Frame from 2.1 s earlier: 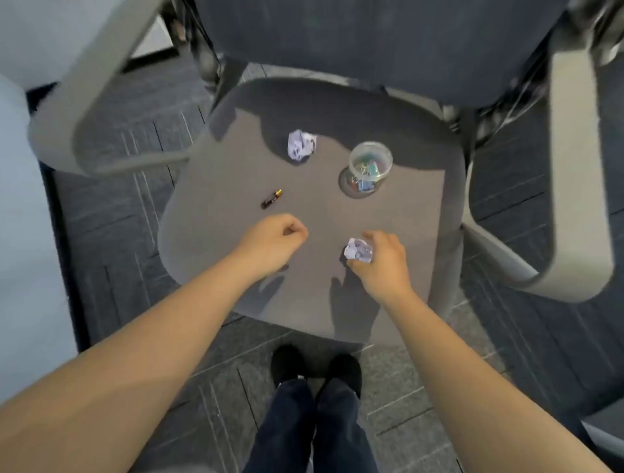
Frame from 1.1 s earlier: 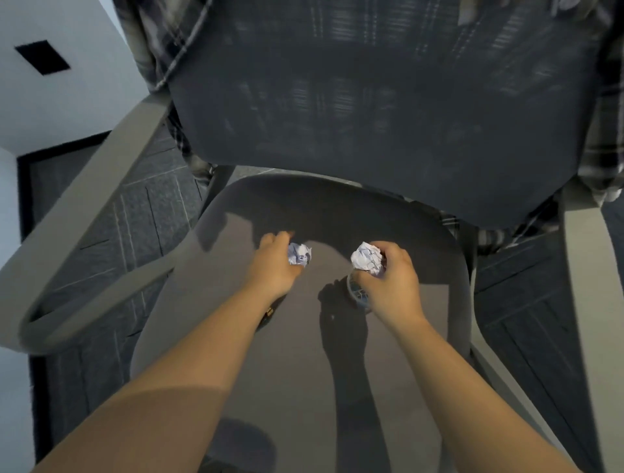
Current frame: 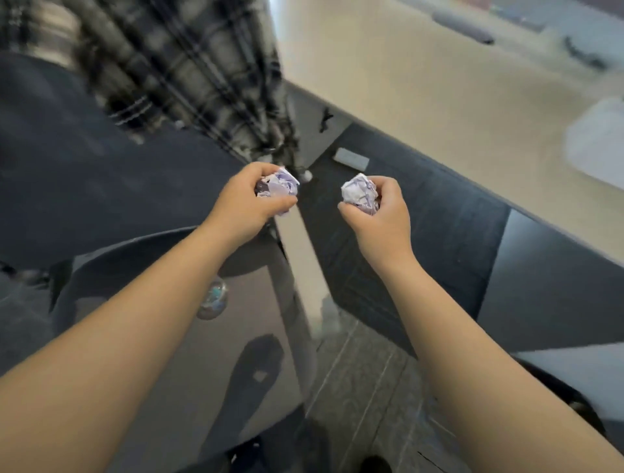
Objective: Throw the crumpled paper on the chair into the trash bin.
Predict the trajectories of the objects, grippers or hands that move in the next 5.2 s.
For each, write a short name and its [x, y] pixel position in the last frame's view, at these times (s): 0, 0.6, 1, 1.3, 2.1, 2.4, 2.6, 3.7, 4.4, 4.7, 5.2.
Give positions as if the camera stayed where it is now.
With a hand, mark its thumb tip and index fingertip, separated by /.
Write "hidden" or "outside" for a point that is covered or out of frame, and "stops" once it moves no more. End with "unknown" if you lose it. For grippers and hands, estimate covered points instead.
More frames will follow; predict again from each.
crumpled white paper ball: [360, 193] outside outside outside outside hidden hidden hidden hidden hidden hidden
crumpled white and purple paper ball: [279, 184] outside outside outside hidden hidden hidden hidden hidden hidden hidden
left hand: [292, 199]/[291, 176] outside outside outside outside outside outside outside outside outside outside
right hand: [341, 201]/[355, 185] outside outside outside outside outside outside outside outside outside outside

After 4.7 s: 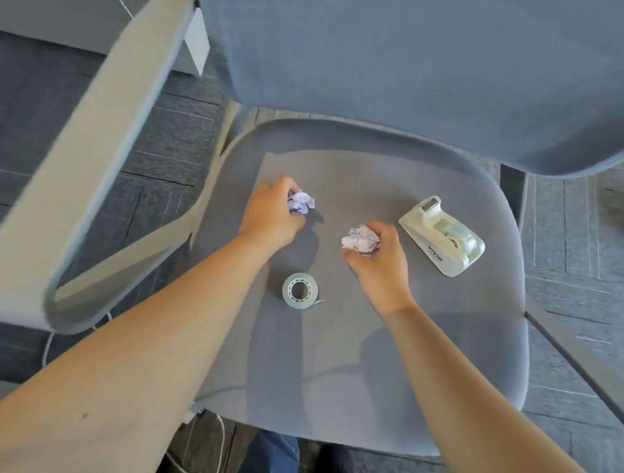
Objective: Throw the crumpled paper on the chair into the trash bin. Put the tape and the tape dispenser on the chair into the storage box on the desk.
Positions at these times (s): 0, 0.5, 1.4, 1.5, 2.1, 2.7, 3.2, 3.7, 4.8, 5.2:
crumpled white paper ball: [361, 240] [232, 204] hidden hidden outside hidden hidden hidden hidden hidden
crumpled white and purple paper ball: [299, 203] outside hidden hidden outside hidden hidden hidden hidden hidden
small roll of tape: [300, 291] [300, 291] [300, 291] [300, 291] [300, 291] [300, 291] [300, 291] [306, 286] [272, 211] hidden
white tape dispenser: [443, 237] [443, 237] [443, 237] [443, 237] [443, 237] [443, 237] [440, 236] [437, 234] [370, 173] hidden
left hand: [297, 210]/[295, 192] outside unknown
right hand: [344, 246]/[358, 223] [193, 243]/[210, 156] unknown

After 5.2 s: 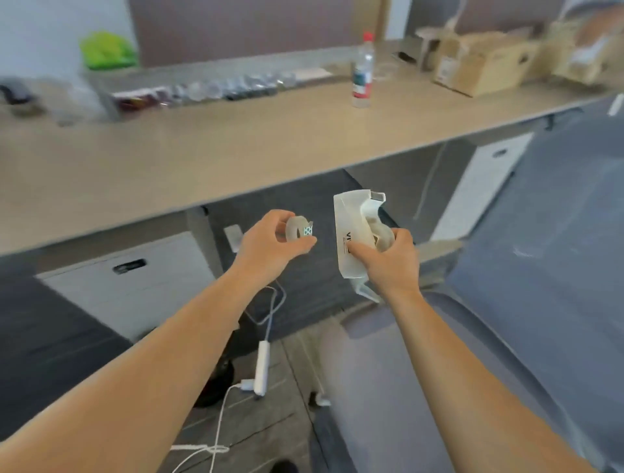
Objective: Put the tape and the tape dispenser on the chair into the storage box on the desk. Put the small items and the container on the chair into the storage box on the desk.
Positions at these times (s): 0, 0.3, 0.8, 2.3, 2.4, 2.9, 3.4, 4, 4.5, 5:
small roll of tape: [298, 230] [14, 239] outside outside outside outside hidden hidden hidden hidden
white tape dispenser: [361, 233] [54, 222] outside outside outside outside outside stops
left hand: [315, 234]/[300, 216] [28, 239]/[6, 212] outside outside outside outside outside outside outside unknown
right hand: [349, 239]/[378, 232] [120, 226]/[158, 207] outside outside outside outside outside outside outside unknown

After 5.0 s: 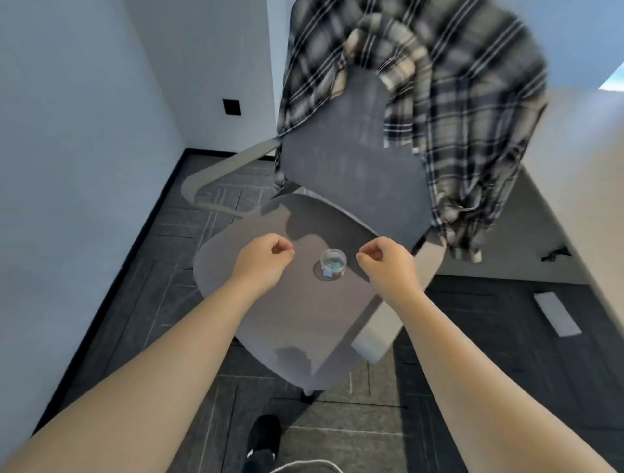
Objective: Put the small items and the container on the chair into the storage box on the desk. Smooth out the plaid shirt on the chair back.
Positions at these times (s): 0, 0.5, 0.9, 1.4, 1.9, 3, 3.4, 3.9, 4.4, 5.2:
black and gold battery: [275, 256] [275, 256] [275, 255] [287, 237] [441, 182] hidden outside outside outside hidden
clear round container of clips: [332, 263] [326, 255] [321, 254] [321, 238] [494, 213] hidden outside outside outside hidden
left hand: [290, 247]/[292, 246] [278, 256]/[279, 249] [272, 259]/[271, 247] [288, 239]/[287, 239] [436, 188]/[436, 188] outside outside outside outside outside
right hand: [360, 252]/[358, 250] [319, 256]/[339, 243] [311, 261]/[332, 241] [311, 244]/[335, 220] [469, 215]/[529, 186] unknown

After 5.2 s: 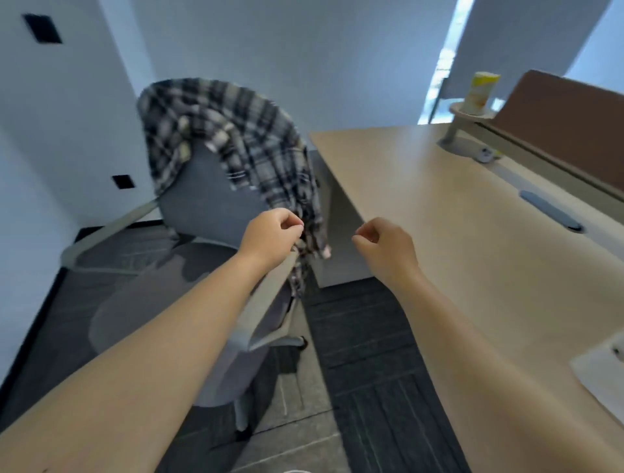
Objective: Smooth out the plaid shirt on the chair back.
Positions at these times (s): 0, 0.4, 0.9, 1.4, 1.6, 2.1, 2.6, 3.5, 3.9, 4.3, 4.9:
grey office chair: [185, 293] [185, 293] [185, 293] [198, 290] [194, 294] [189, 292] [140, 295] [52, 276] [18, 282] [7, 286] [6, 290]
plaid shirt: [234, 137] [234, 137] [234, 137] [234, 137] [234, 137] [159, 178] [115, 186] [104, 241] [132, 265] [158, 277] [180, 279]
left hand: [299, 222]/[303, 227] [51, 230]/[58, 233] outside [21, 250]/[29, 253] [28, 252]/[36, 254] [25, 251]/[34, 253] outside outside outside outside outside
right hand: [354, 232]/[353, 234] [134, 237]/[140, 238] [65, 239]/[66, 247] [89, 246]/[101, 249] [91, 251]/[99, 251] [80, 288]/[86, 286] [80, 312]/[98, 315] outside outside outside outside/[7, 208]

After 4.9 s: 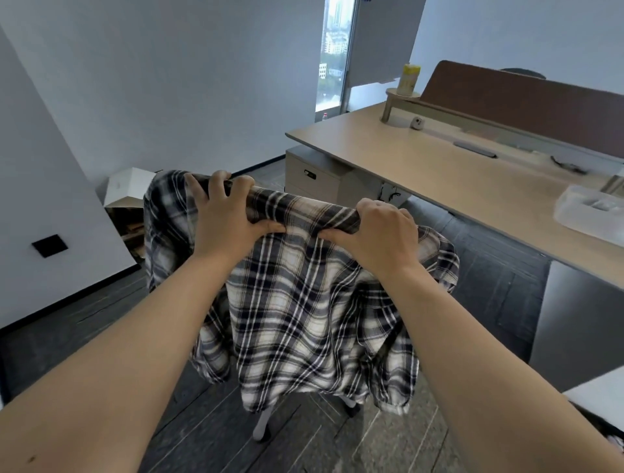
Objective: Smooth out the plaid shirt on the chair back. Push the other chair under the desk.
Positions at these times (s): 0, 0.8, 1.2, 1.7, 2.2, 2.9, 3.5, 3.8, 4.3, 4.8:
grey office chair: [307, 317] [419, 326] [457, 281] [483, 222] [471, 191] [470, 204] [470, 204] hidden hidden hidden
plaid shirt: [297, 288] [386, 304] [417, 289] [433, 262] [440, 251] [449, 257] [449, 257] hidden hidden hidden
left hand: [279, 221]/[248, 185] [414, 229]/[387, 191] [460, 206]/[434, 174] [478, 173]/[459, 148] [481, 156]/[465, 136] [563, 154]/[558, 154] outside unknown
right hand: [313, 230]/[356, 221] [457, 240]/[501, 229] [500, 213]/[535, 219] [514, 176]/[544, 181] [513, 160]/[540, 164] outside unknown

